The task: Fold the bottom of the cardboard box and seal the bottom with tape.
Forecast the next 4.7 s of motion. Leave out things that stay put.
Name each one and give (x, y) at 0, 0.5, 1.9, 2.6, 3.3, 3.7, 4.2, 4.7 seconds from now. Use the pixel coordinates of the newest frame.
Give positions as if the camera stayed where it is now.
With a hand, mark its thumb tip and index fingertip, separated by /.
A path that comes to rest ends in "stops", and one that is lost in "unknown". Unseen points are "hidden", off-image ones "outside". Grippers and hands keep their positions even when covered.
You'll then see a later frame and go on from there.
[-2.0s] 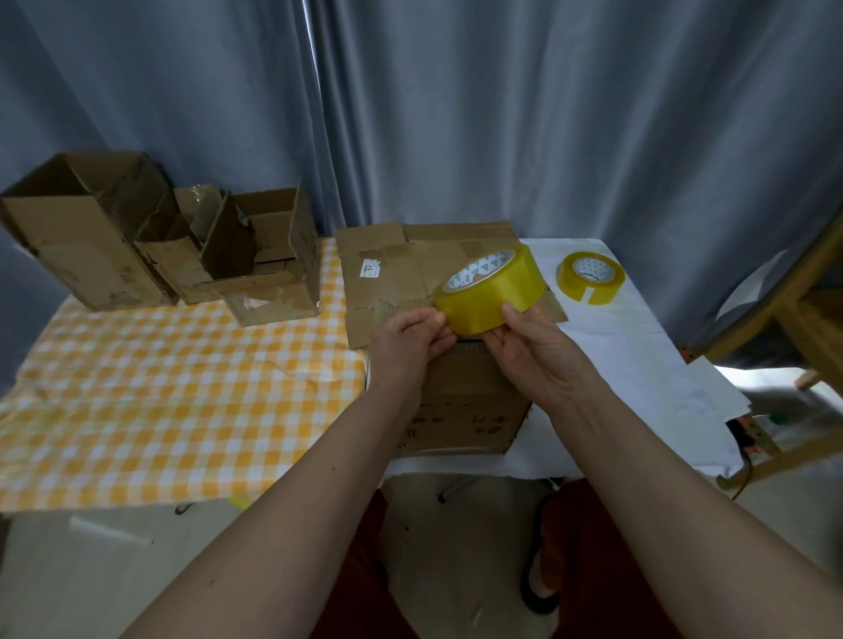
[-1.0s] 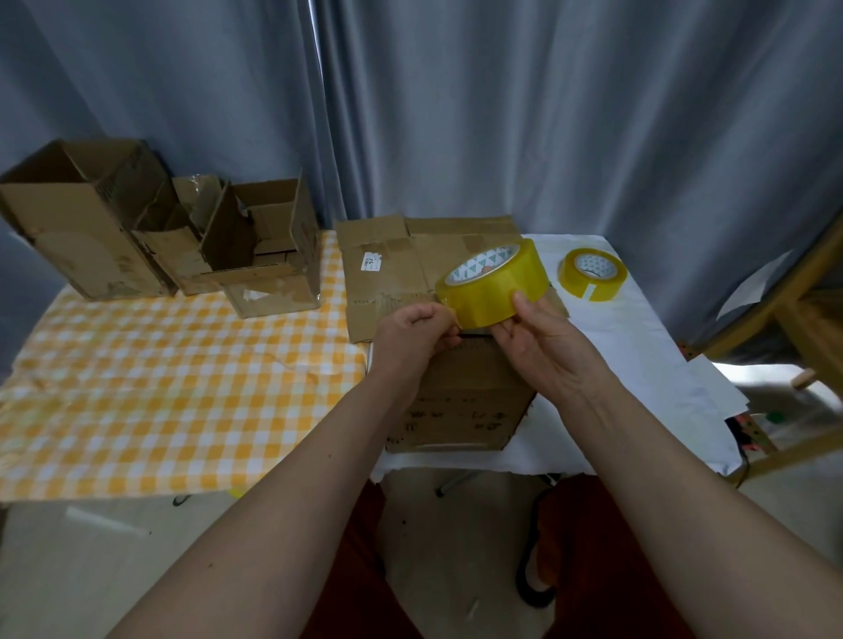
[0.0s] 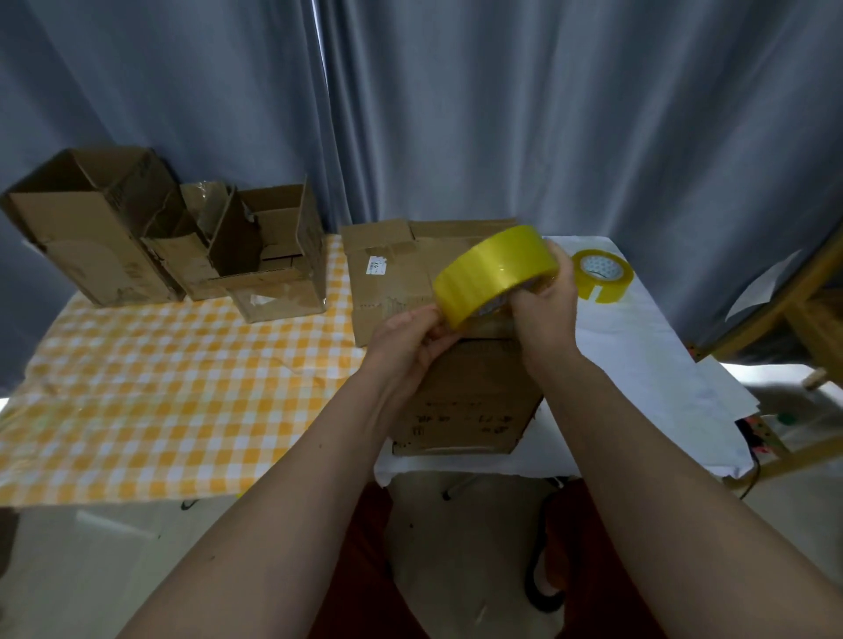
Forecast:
yellow packing tape roll: (495, 275) (515, 282) (460, 299) (483, 298) (506, 294) (502, 292) (549, 295) (585, 322)
small printed cardboard box: (465, 395) (465, 395) (465, 395) (448, 387) (455, 384) (449, 373) (457, 375) (478, 374)
left hand: (449, 314)/(446, 317) (414, 305)/(412, 309) (364, 346)/(347, 341) (371, 335)/(380, 356) (454, 409)/(427, 293) (449, 408)/(439, 293) (461, 398)/(430, 287) (468, 401)/(436, 289)
right hand: (504, 280)/(536, 244) (529, 285)/(535, 268) (480, 305)/(494, 296) (512, 299)/(524, 291) (517, 301)/(523, 295) (518, 301)/(524, 293) (577, 300)/(583, 278) (620, 324)/(628, 291)

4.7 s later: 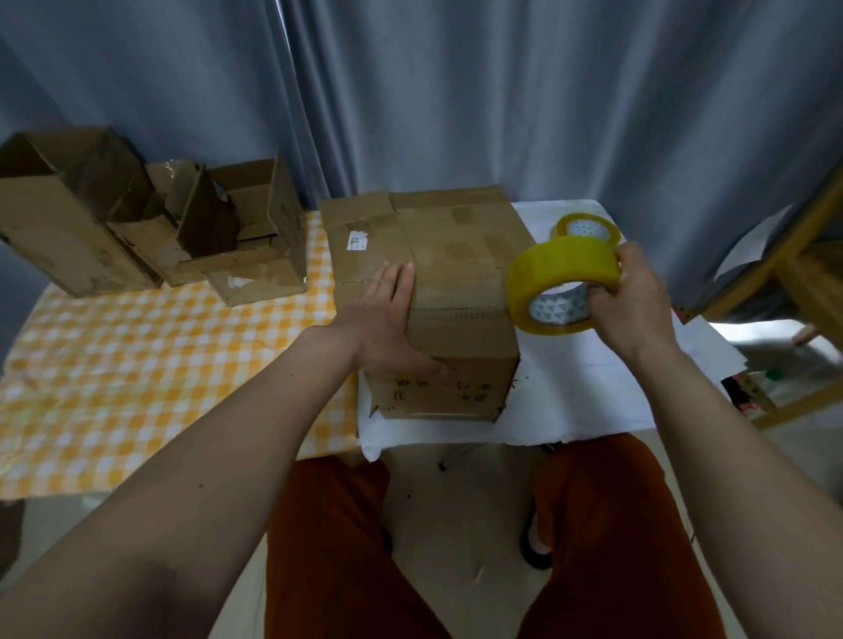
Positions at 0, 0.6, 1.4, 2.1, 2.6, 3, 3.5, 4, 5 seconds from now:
yellow packing tape roll: (562, 286) (552, 314) (484, 379) (461, 409) (459, 411) (440, 410) (424, 382) (418, 413) (418, 415)
small printed cardboard box: (441, 343) (442, 342) (396, 330) (394, 326) (404, 318) (430, 314) (420, 309) (421, 312) (426, 300)
left hand: (446, 372)/(411, 260) (473, 373)/(438, 288) (427, 383)/(414, 337) (360, 326)/(294, 324) (333, 266)/(371, 285) (379, 288)/(387, 309) (387, 300)/(382, 325) (433, 376)/(425, 384) (426, 364)/(412, 349)
right hand: (599, 287)/(607, 252) (579, 324)/(583, 301) (485, 400)/(504, 373) (427, 354)/(451, 314) (435, 355)/(457, 318) (428, 325)/(470, 313) (427, 302)/(429, 274) (416, 314)/(426, 280) (517, 355)/(497, 343)

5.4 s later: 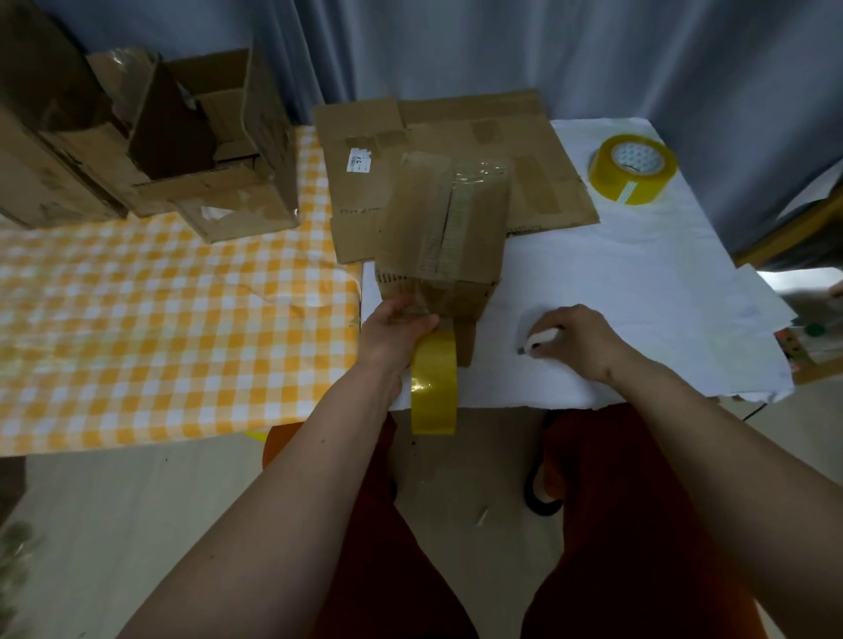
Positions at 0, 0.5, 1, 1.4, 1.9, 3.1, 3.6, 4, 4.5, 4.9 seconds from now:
yellow packing tape roll: (433, 378) (428, 381) (443, 368) (470, 358) (467, 358) (474, 369) stops
small printed cardboard box: (444, 241) (446, 235) (455, 234) (460, 225) (462, 227) (466, 228) (463, 227) (461, 227) (458, 225) (462, 217)
small white box cutter: (541, 340) (451, 283) (481, 270) (480, 279) (471, 280) (556, 309) (561, 332) stops
left hand: (441, 318)/(425, 300) (433, 317)/(428, 304) (449, 298)/(445, 306) (461, 289)/(452, 298) (463, 289)/(445, 287) (462, 318)/(456, 322) (460, 318)/(457, 321) (448, 312)/(445, 317) (452, 313)/(449, 318) (457, 309)/(454, 313)
right hand: (530, 351)/(527, 340) (448, 286)/(439, 281) (471, 275)/(464, 266) (473, 284)/(465, 280) (467, 275)/(459, 259) (547, 312)/(547, 310) (467, 272)/(466, 241) (463, 291)/(459, 226) (464, 283)/(458, 224) (468, 274)/(453, 250)

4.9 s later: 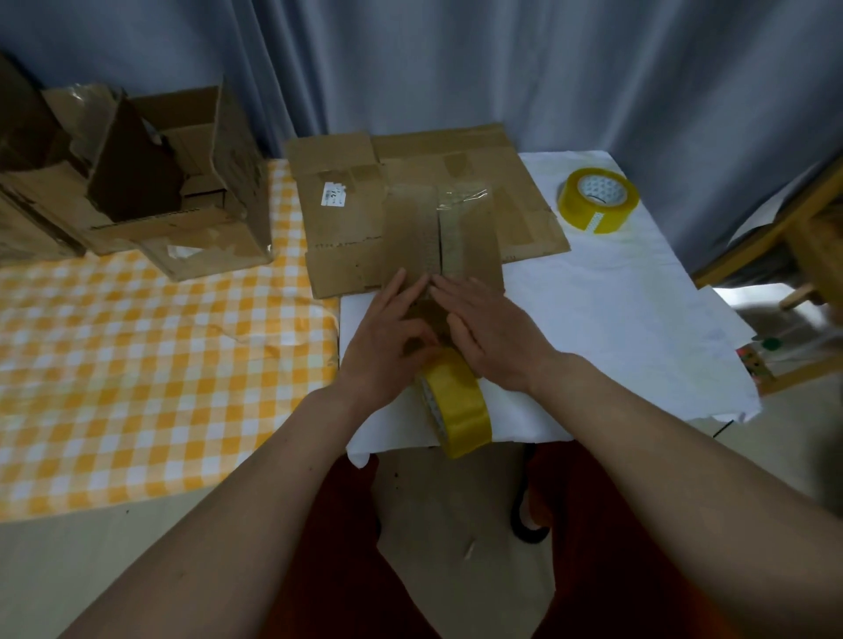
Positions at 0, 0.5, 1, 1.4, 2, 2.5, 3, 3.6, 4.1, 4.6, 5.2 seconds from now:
yellow packing tape roll: (456, 402) (454, 399) (455, 399) (453, 397) (444, 398) (447, 395) (445, 390) (456, 408) (478, 445) (473, 460) (474, 334)
small printed cardboard box: (441, 257) (436, 261) (438, 259) (438, 258) (439, 266) (432, 259) (440, 255) (453, 270) stops
left hand: (439, 348)/(436, 351) (440, 343)/(435, 348) (441, 346)/(437, 355) (437, 341)/(431, 349) (428, 337)/(425, 344) (428, 335)/(426, 341) (428, 334)/(427, 338) (425, 359)/(434, 359) (457, 372)/(464, 373) (456, 386)/(442, 378) (381, 311)/(363, 332)
right hand: (450, 315)/(433, 288) (427, 244)/(429, 206) (411, 201)/(424, 194) (421, 261)/(428, 223) (442, 309)/(435, 263) (426, 262)/(424, 224) (414, 188)/(436, 206) (448, 380)/(463, 351) (478, 375)/(475, 371) (470, 371)/(466, 381) (490, 386)/(522, 314)

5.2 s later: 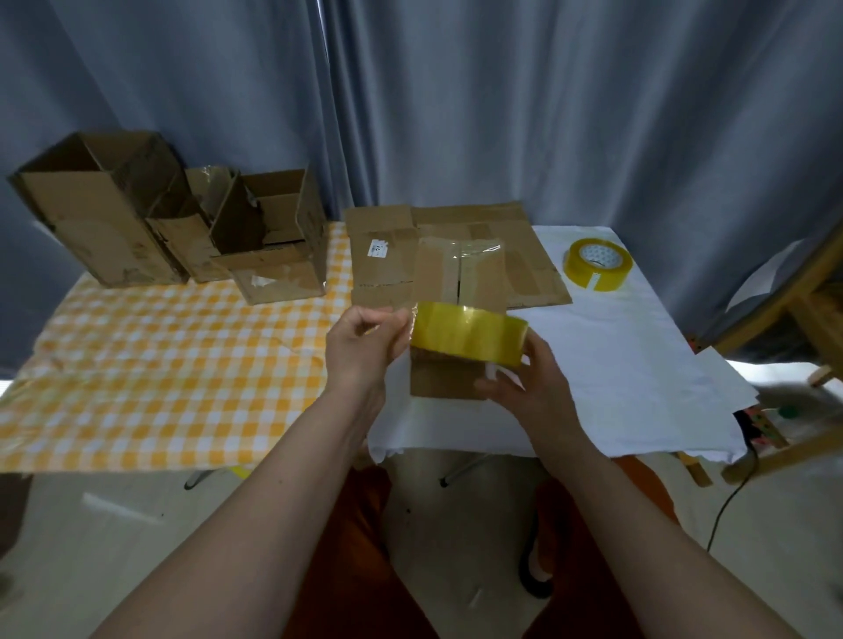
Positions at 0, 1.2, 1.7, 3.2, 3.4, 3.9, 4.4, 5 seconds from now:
yellow packing tape roll: (469, 335) (558, 351) (548, 338) (480, 382) (460, 388) (463, 386) (471, 394) (442, 390)
small printed cardboard box: (458, 290) (458, 290) (458, 290) (485, 298) (479, 301) (475, 302) (465, 299) (472, 298)
left hand: (404, 314)/(391, 324) (394, 318)/(383, 337) (397, 319)/(392, 333) (451, 271)/(456, 248) (439, 282)/(437, 256) (444, 285)/(456, 267) (457, 359)/(438, 366) (442, 362)/(441, 352)
right hand: (480, 375)/(506, 325) (586, 357)/(576, 330) (590, 360)/(567, 329) (471, 380)/(474, 341) (443, 379)/(463, 345) (452, 352)/(465, 336) (456, 327)/(437, 316) (452, 320)/(441, 298)

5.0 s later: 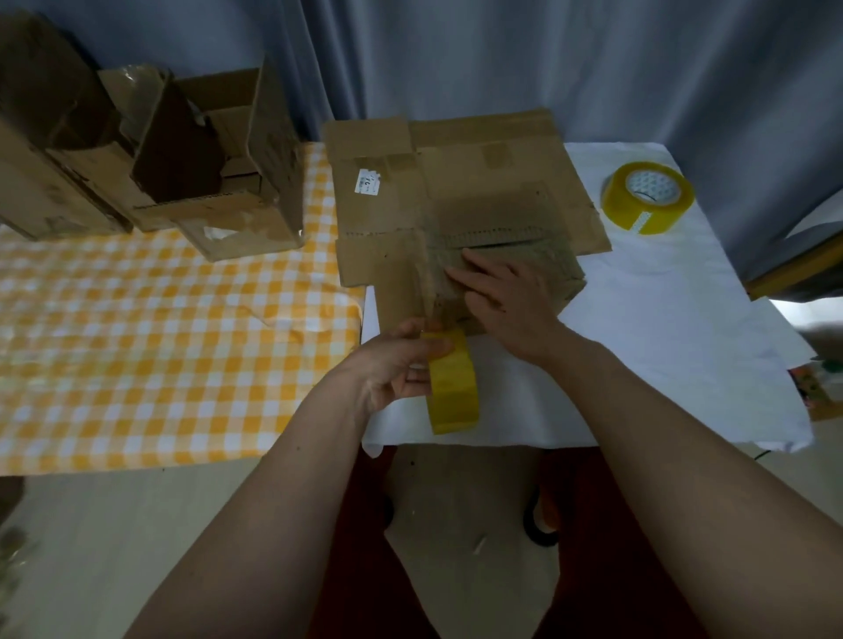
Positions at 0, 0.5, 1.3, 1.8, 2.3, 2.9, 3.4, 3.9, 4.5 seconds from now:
yellow packing tape roll: (452, 381) (458, 405) (457, 407) (454, 411) (448, 411) (445, 413) (437, 440) (463, 428) (488, 437)
small printed cardboard box: (493, 261) (503, 267) (503, 267) (495, 270) (492, 266) (497, 268) (501, 271) (515, 276) (515, 276)
small white box cutter: hidden hidden (536, 340) (453, 333) (474, 327) (497, 313) (479, 314) (562, 372) hidden
left hand: (452, 348)/(450, 329) (454, 353)/(449, 350) (453, 347)/(458, 348) (451, 355)/(452, 354) (448, 356)/(445, 357) (446, 358)/(445, 356) (443, 378)/(439, 383) (457, 393)/(453, 396) (478, 397)/(484, 393)
right hand: (465, 291)/(450, 260) (483, 288)/(483, 249) (538, 343)/(527, 332) (478, 349)/(468, 342) (477, 327)/(468, 326) (501, 315)/(489, 303) (474, 322)/(459, 292) (557, 369)/(566, 366) (488, 391)/(468, 363)

